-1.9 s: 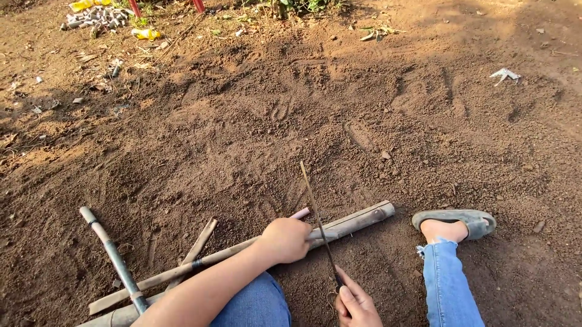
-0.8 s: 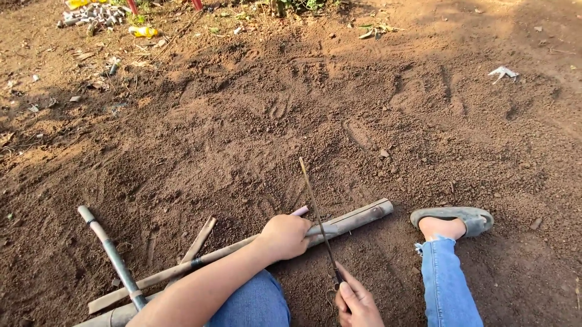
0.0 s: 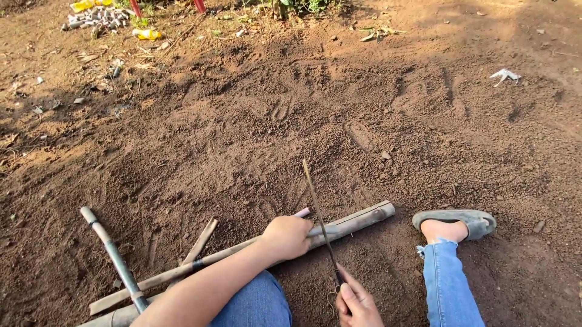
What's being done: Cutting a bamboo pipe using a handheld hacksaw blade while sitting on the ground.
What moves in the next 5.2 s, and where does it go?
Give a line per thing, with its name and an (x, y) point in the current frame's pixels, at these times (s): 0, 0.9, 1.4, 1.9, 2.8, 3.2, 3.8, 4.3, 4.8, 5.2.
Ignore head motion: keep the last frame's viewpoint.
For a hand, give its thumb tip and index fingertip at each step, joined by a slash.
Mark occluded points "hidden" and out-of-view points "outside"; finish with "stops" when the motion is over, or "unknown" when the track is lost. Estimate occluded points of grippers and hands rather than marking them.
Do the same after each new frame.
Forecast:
small hand saw with black handle: (326, 239) (324, 242) (325, 239) (326, 239) (324, 241) (323, 241) (325, 240) (324, 243) (339, 249) (370, 251)
short gray pipe piece: (315, 233) (312, 233) (314, 235) (313, 234) (311, 230) (309, 230) (316, 239) (310, 230) (318, 221) (302, 191)
left hand: (312, 239)/(304, 237) (310, 239)/(301, 237) (308, 241)/(302, 239) (310, 241)/(301, 237) (307, 237)/(301, 235) (308, 236)/(300, 234) (314, 245)/(302, 242) (309, 238)/(299, 235) (316, 230)/(307, 224) (304, 198)/(303, 197)
right hand: (344, 287)/(337, 265) (342, 291)/(333, 270) (342, 290)/(335, 268) (343, 289)/(336, 268) (342, 290)/(334, 269) (341, 291)/(333, 270) (343, 290)/(335, 269) (342, 291)/(334, 272) (360, 300)/(351, 281) (386, 300)/(371, 283)

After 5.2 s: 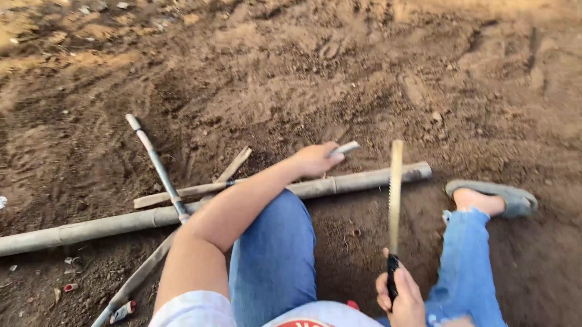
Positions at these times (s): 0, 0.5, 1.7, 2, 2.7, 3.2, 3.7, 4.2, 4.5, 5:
small hand saw with black handle: (394, 223) (395, 230) (371, 245) (378, 248) (347, 255) (326, 248) (313, 240) stops
short gray pipe piece: (338, 151) (333, 151) (351, 175) (336, 190) (308, 218) (308, 233) (305, 229) (309, 232) (311, 231) (310, 237)
left hand: (340, 158)/(337, 157) (326, 161)/(331, 157) (350, 179)/(342, 176) (375, 189)/(372, 184) (307, 219)/(302, 220) (302, 238)/(301, 233) (298, 233)/(297, 233) (299, 237)/(300, 237) (307, 237)/(301, 235) (304, 242)/(301, 240)
right hand: (400, 270)/(387, 253) (395, 286)/(387, 264) (373, 288)/(370, 279) (380, 296)/(380, 285) (364, 304)/(361, 281) (340, 285)/(339, 261) (329, 274)/(327, 254) (325, 271)/(324, 252) stops

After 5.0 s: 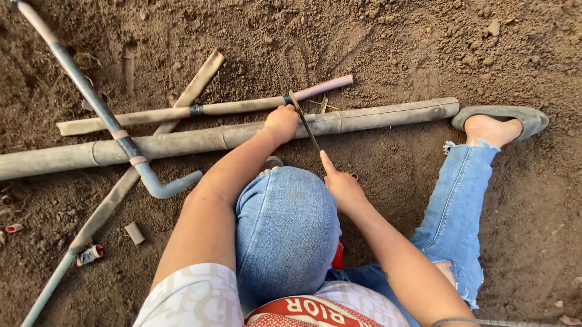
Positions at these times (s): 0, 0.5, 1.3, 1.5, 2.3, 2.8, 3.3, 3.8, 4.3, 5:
small hand saw with black handle: (312, 135) (310, 135) (311, 141) (314, 143) (315, 132) (313, 133) (314, 133) (312, 135) (312, 133) (317, 148)
right hand: (328, 178)/(326, 152) (327, 175)/(325, 149) (328, 183)/(326, 155) (330, 187)/(329, 158) (331, 173)/(328, 146) (329, 175)/(327, 149) (326, 176)/(327, 148) (322, 186)/(325, 149) (324, 179)/(326, 149) (333, 198)/(330, 163)

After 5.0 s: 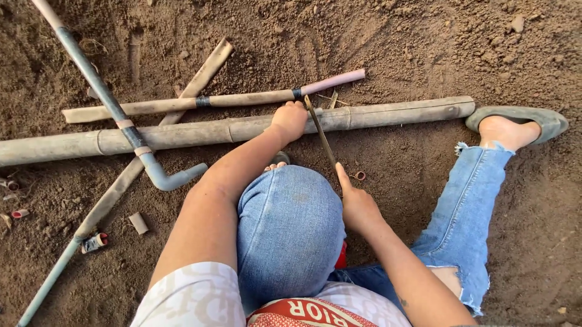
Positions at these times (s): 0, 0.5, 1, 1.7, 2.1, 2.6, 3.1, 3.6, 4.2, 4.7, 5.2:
short gray pipe piece: (310, 114) (303, 116) (303, 118) (303, 121) (303, 118) (301, 120) (301, 121) stops
left hand: (298, 117)/(296, 115) (290, 120)/(290, 115) (290, 127)/(289, 125) (292, 128)/(291, 126) (292, 125)/(291, 121) (290, 125)/(289, 123) (290, 128)/(289, 124) stops
right hand: (343, 200)/(341, 163) (335, 200)/(337, 168) (330, 198)/(333, 163) (332, 197)/(336, 159) (334, 191)/(335, 156) (330, 195)/(331, 160) (331, 196)/(333, 160) (332, 198)/(333, 164) (334, 208)/(335, 171) stops

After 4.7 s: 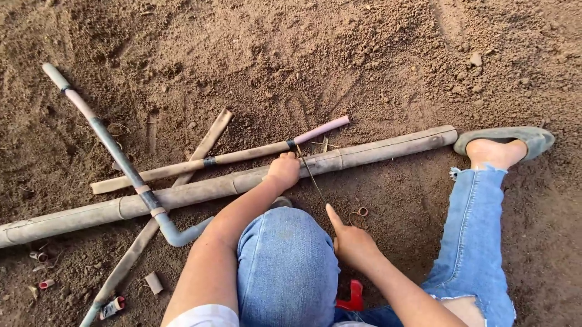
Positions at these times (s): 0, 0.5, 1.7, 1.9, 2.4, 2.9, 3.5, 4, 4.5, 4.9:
small hand saw with black handle: (318, 189) (319, 188) (315, 179) (317, 187) (317, 185) (316, 185) (315, 180) stops
right hand: (341, 238)/(332, 205) (340, 238)/(334, 205) (331, 224)/(327, 192) (335, 237)/(332, 204) (335, 235)/(333, 201) (332, 234)/(331, 201) (332, 225)/(330, 193) stops

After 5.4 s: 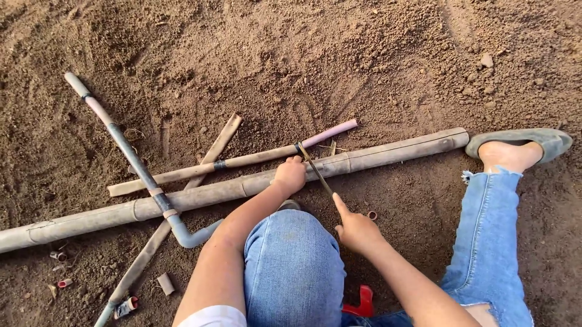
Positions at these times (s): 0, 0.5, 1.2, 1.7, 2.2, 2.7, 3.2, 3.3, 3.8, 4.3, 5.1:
right hand: (341, 227)/(339, 195) (339, 226)/(338, 193) (343, 239)/(340, 205) (341, 240)/(338, 205) (342, 238)/(340, 205) (342, 236)/(341, 202) (340, 230)/(340, 197) (339, 227)/(339, 193) (338, 230)/(338, 194) (336, 234)/(336, 198) (338, 225)/(338, 192)

